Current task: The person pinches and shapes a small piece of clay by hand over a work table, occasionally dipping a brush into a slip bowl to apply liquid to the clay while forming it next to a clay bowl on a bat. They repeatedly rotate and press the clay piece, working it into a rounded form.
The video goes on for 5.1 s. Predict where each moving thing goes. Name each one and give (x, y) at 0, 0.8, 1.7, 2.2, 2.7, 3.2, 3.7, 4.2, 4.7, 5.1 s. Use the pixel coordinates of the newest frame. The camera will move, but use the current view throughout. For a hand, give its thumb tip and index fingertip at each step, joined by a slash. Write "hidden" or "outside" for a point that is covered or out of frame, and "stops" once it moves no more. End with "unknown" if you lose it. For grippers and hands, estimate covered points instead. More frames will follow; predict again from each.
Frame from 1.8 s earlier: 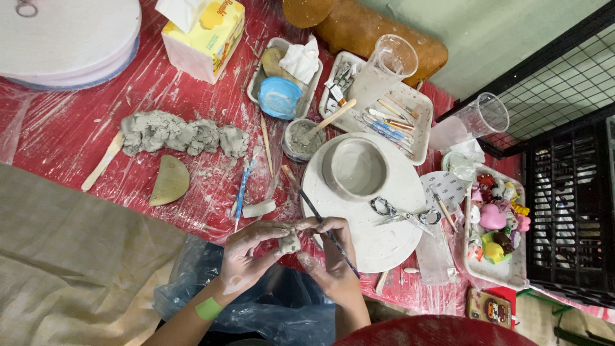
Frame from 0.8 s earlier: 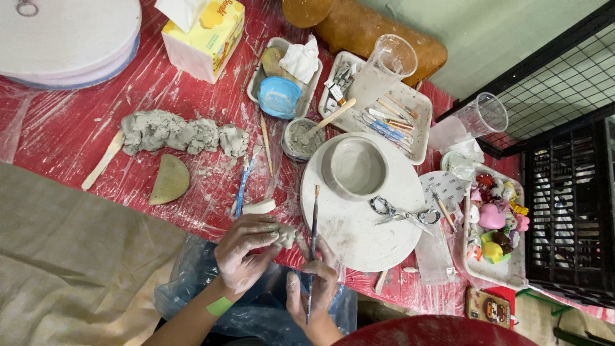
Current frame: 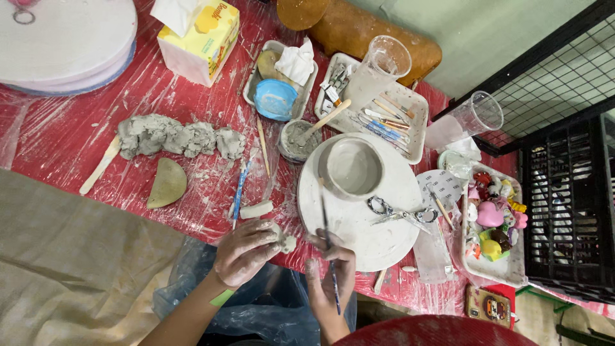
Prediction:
dark blue paintbrush: (330, 248) (316, 261) (326, 249) (375, 269) (368, 272) (371, 280) (382, 266) (369, 273) (370, 273) (383, 268)
left hand: (280, 245)/(278, 247) (287, 249)/(279, 236) (283, 251)/(271, 237) (282, 248)/(285, 223) (285, 250)/(293, 224) (286, 253)/(288, 225) (284, 255)/(287, 228) (282, 247)/(291, 222) (283, 251)/(289, 227) (282, 252)/(288, 229)
right hand: (311, 262)/(326, 256) (293, 269)/(304, 273) (307, 258)/(322, 260) (392, 274)/(372, 266) (366, 274)/(355, 262) (371, 281)/(355, 267) (381, 269)/(367, 257) (368, 275)/(351, 264) (367, 273)/(355, 262) (381, 268)/(365, 256)

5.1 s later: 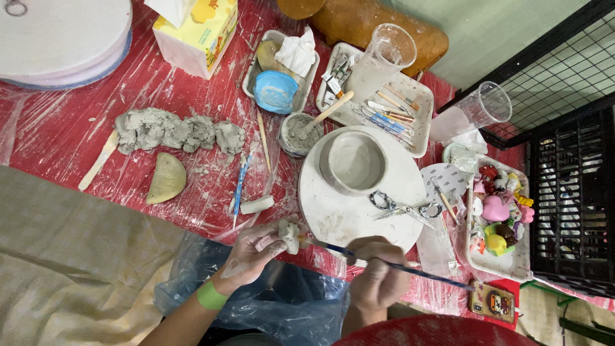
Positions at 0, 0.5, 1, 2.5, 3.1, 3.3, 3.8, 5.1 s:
dark blue paintbrush: (386, 263) (370, 268) (372, 263) (376, 274) (373, 275) (386, 279) (367, 279) (378, 255)
left hand: (284, 246)/(290, 223) (286, 246)/(290, 219) (287, 247)/(291, 221) (287, 245)/(298, 219) (285, 243)/(299, 220) (285, 243)/(304, 225) (283, 243)/(302, 224) (281, 250)/(292, 239)
right hand: (384, 264)/(367, 251) (363, 264)/(354, 256) (367, 256)/(355, 251) (364, 269)/(357, 258) (360, 265)/(351, 255) (380, 279)/(369, 262) (356, 268)/(347, 259) (388, 255)/(379, 249)

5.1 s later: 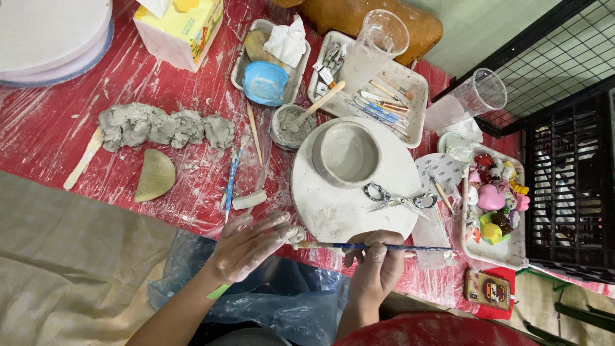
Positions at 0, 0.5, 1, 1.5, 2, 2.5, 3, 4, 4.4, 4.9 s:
small gray clay figure: (293, 234) (286, 222) (327, 227) (332, 236) (311, 216) (309, 223) (309, 227) (302, 221) (300, 221) (306, 223)
dark blue paintbrush: (373, 247) (364, 223) (371, 235) (380, 252) (396, 229) (374, 204) stops
left hand: (276, 244)/(286, 233) (287, 224)/(272, 209) (327, 235)/(311, 216) (325, 242)/(331, 215) (306, 230)/(300, 203) (305, 224)/(298, 211) (304, 229)/(296, 217) (296, 230)/(281, 208) (295, 232)/(281, 209) (299, 234)/(288, 189)
right hand: (383, 247)/(374, 241) (366, 237)/(353, 230) (337, 240)/(353, 235) (338, 244)/(362, 246) (372, 232)/(374, 226) (317, 242)/(326, 234) (317, 246)/(323, 240) (312, 256)/(317, 239) (301, 257)/(307, 240) (323, 229)/(337, 205)

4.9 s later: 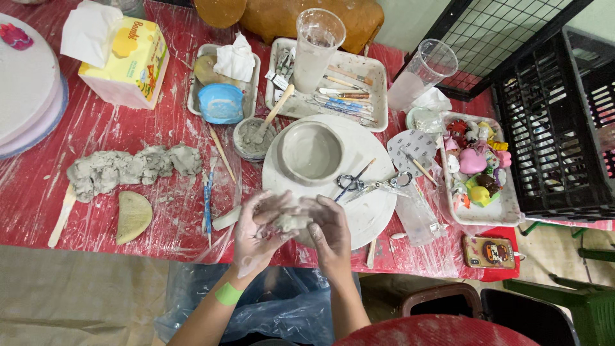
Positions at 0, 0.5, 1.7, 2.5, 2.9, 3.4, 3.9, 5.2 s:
small gray clay figure: (291, 222) (301, 219) (292, 213) (286, 212) (297, 224) (304, 220) (302, 222) (299, 216)
left hand: (287, 235)/(268, 193) (300, 233)/(280, 199) (289, 219)/(277, 210) (290, 223)/(261, 198) (297, 235)/(283, 211) (298, 236)/(289, 217) (298, 238)/(289, 220) (265, 236)/(266, 224)
right hand: (309, 224)/(318, 198) (313, 220)/(313, 200) (302, 245)/(303, 225) (322, 245)/(332, 226) (306, 231)/(305, 212) (305, 228)/(313, 214) (301, 229)/(314, 218) (302, 227)/(308, 215)

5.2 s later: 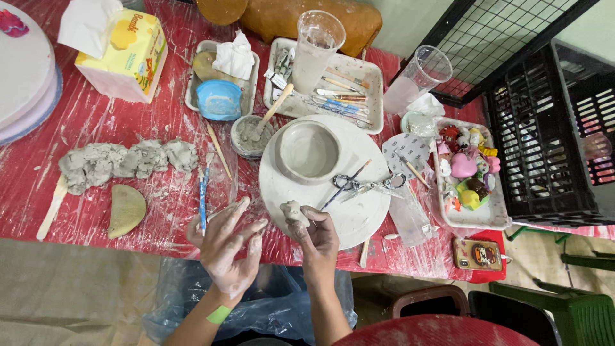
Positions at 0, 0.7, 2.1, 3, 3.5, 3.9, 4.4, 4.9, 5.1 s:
small gray clay figure: (294, 214) (300, 203) (281, 229) (293, 237) (291, 238) (283, 235) (286, 225) (318, 218) (324, 218)
left hand: (261, 233)/(262, 221) (115, 158)/(81, 141) (283, 239)/(277, 224) (288, 242)/(284, 223) (283, 244)/(285, 228) (284, 238)/(277, 221) (282, 236)/(286, 206) (316, 234)/(309, 197) (306, 236)/(302, 194)
right hand: (297, 225)/(303, 214) (306, 212)/(312, 200) (289, 238)/(301, 211) (301, 252)/(306, 247) (303, 254)/(305, 248) (310, 248)/(314, 240) (301, 231)/(313, 208) (319, 219)/(323, 193) (328, 214)/(325, 190)

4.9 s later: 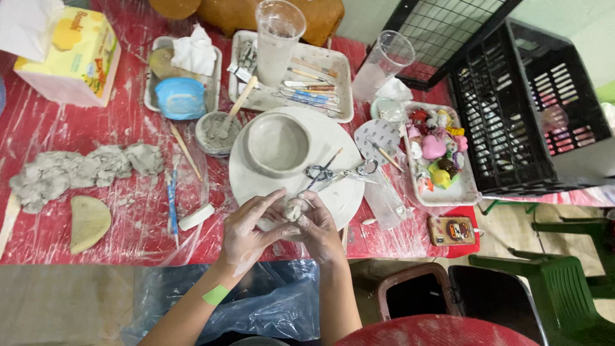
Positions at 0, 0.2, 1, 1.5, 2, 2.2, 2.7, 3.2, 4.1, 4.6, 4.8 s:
small gray clay figure: (294, 210) (299, 209) (299, 221) (284, 216) (281, 220) (276, 222) (118, 238) (47, 253) (81, 223) (112, 219) (152, 224)
left hand: (293, 226)/(283, 188) (283, 228)/(275, 187) (298, 240)/(308, 220) (287, 230)/(285, 199) (276, 228)/(282, 211) (272, 229)/(277, 214) (121, 245)/(104, 230) (55, 264)/(24, 248) (85, 228)/(64, 212) (118, 223)/(96, 208) (155, 232)/(139, 215)
right hand: (295, 210)/(297, 184) (303, 204)/(299, 181) (301, 211)/(284, 179) (294, 210)/(293, 176) (291, 224)/(296, 181) (297, 230)/(299, 188) (166, 169)/(153, 152) (92, 143)/(83, 130) (134, 138)/(131, 130) (162, 140)/(170, 137) (236, 174)/(229, 171)

